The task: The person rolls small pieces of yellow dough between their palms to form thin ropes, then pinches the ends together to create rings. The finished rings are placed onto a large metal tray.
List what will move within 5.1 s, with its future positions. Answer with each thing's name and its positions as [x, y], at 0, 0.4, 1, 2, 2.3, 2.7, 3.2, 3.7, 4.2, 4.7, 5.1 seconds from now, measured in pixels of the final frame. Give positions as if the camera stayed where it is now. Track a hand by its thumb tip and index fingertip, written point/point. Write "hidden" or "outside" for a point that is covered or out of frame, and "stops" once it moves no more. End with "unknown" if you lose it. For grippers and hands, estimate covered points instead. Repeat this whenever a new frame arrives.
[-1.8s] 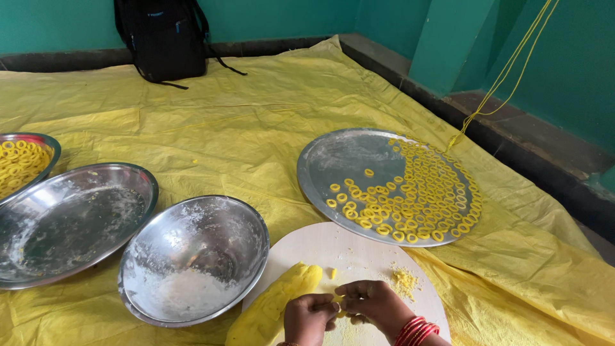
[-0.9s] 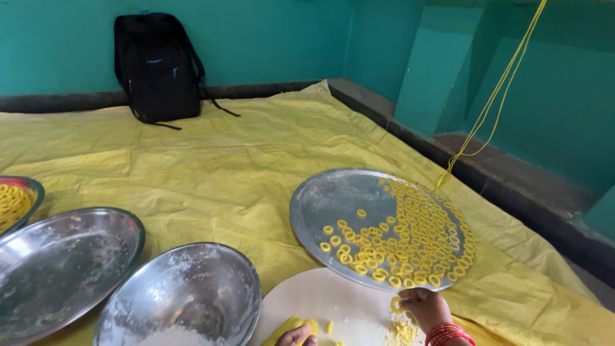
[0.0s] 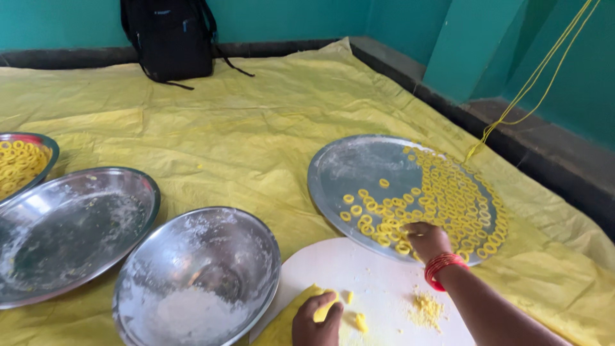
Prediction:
large yellow dough log: [286, 325] [286, 325] [286, 325] outside [283, 345] outside outside outside outside stops
small yellow dough piece: [349, 297] [354, 314] [363, 342] [360, 339] outside [353, 333] [352, 334] [358, 333] [354, 340] [351, 338] hidden
left hand: [339, 303]/[331, 295] [331, 296]/[322, 288] [332, 334]/[327, 324] [285, 327]/[285, 313] outside/[300, 320] [337, 327]/[336, 324] [341, 333]/[344, 333] [280, 328]/[285, 320] [331, 333]/[328, 324] [333, 319]/[329, 296] [302, 303]/[322, 295]
right hand: [406, 235]/[404, 225] [352, 311]/[349, 285] outside/[361, 326] [363, 340]/[356, 322] [362, 336]/[358, 325] [364, 339]/[354, 317] [359, 345]/[353, 319] [367, 332]/[359, 316] [361, 337]/[354, 323] [359, 339]/[351, 321] outside/[336, 321]

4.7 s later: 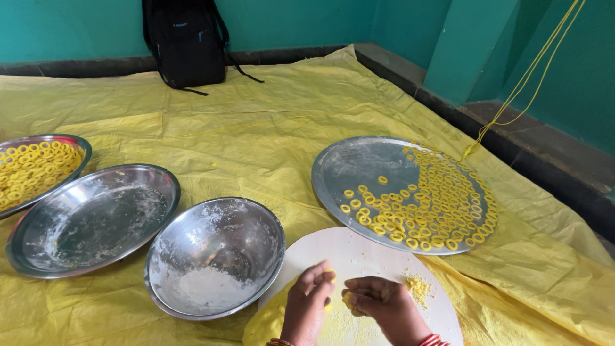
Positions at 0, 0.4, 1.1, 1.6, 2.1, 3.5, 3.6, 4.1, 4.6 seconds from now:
small yellow dough piece: [348, 299] hidden hidden hidden hidden [304, 310] [313, 307] [313, 319] [324, 306]
left hand: [332, 280]/[329, 266] [306, 267]/[323, 268] [284, 264]/[316, 266] [299, 270]/[352, 269] [321, 273]/[372, 258] [255, 281]/[309, 250] [267, 285]/[321, 259] [254, 284]/[306, 251] [278, 282]/[336, 259]
right hand: [355, 299]/[348, 287] [342, 319]/[335, 285] [337, 324]/[344, 286] [350, 301]/[358, 266] [361, 287]/[369, 252] outside/[319, 295] [322, 340]/[331, 281] outside/[326, 303] [328, 336]/[335, 277]

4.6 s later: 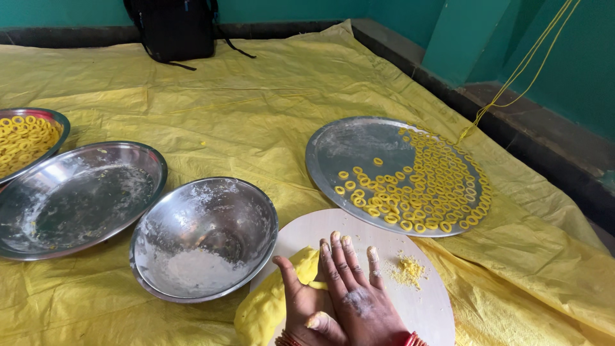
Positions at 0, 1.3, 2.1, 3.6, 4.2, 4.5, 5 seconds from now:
small yellow dough piece: [319, 285] hidden [316, 285] [296, 285] [295, 287] [294, 291] [295, 298]
left hand: [272, 261]/[332, 240] [266, 258]/[320, 234] [261, 259]/[323, 233] [240, 258]/[301, 228] [248, 262]/[306, 235] [241, 259]/[305, 225] [255, 261]/[315, 233]
right hand: [322, 314]/[330, 257] [319, 315]/[314, 279] [347, 293]/[342, 244] [340, 299]/[319, 276] [321, 316]/[309, 284] [322, 316]/[314, 274] [302, 308]/[308, 274]

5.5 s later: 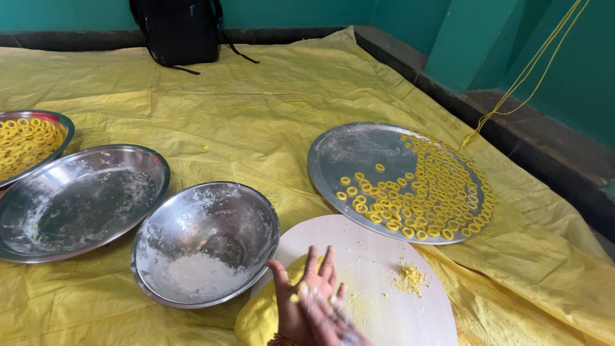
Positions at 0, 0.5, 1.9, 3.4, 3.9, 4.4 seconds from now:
small yellow dough piece: [296, 299] [302, 287] [306, 302] [350, 282] [352, 289] [354, 290]
left hand: [264, 266]/[319, 246] [257, 263]/[319, 235] [263, 261]/[316, 238] [336, 272]/[333, 262] [344, 278]/[348, 279] [345, 278]/[351, 283]
right hand: [306, 326]/[300, 296] [329, 317]/[333, 264] [333, 314]/[333, 297] [362, 270]/[353, 266] [354, 280]/[351, 275] [359, 281]/[354, 274]

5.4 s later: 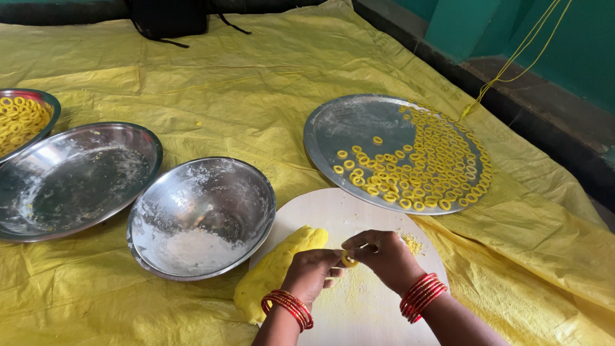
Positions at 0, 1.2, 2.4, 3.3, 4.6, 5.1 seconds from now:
small yellow dough piece: [349, 259] [348, 257] [345, 259] [344, 263] [383, 221] [399, 217]
left hand: [341, 253]/[345, 259] [337, 253]/[342, 256] [333, 251]/[335, 247] [322, 257]/[331, 253] [329, 254]/[328, 256] [334, 246]/[331, 248]
right hand: [352, 254]/[349, 247] [351, 253]/[348, 244] [350, 256]/[345, 244] [352, 253]/[346, 249] [386, 220]/[386, 214] [399, 205]/[399, 204]

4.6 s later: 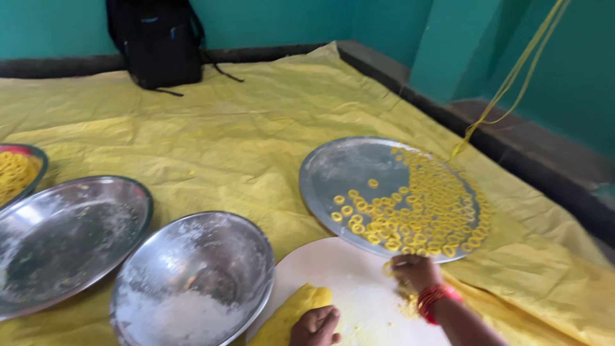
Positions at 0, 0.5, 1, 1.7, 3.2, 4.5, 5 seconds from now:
large yellow dough log: [286, 317] [286, 317] [286, 317] [286, 317] outside [297, 343] [306, 344]
small yellow dough piece: [390, 269] [407, 264] [410, 260] hidden hidden hidden hidden
left hand: [336, 312]/[334, 313] [343, 308]/[339, 308] [332, 300]/[329, 298] [330, 298]/[328, 296] outside/[320, 314] [327, 333]/[286, 294] [338, 341]/[300, 297]
right hand: [394, 269]/[393, 261] [406, 252]/[406, 250] [406, 255]/[405, 247] [405, 235]/[403, 225] [357, 336]/[352, 307] [373, 310]/[371, 302] [373, 305]/[371, 310]

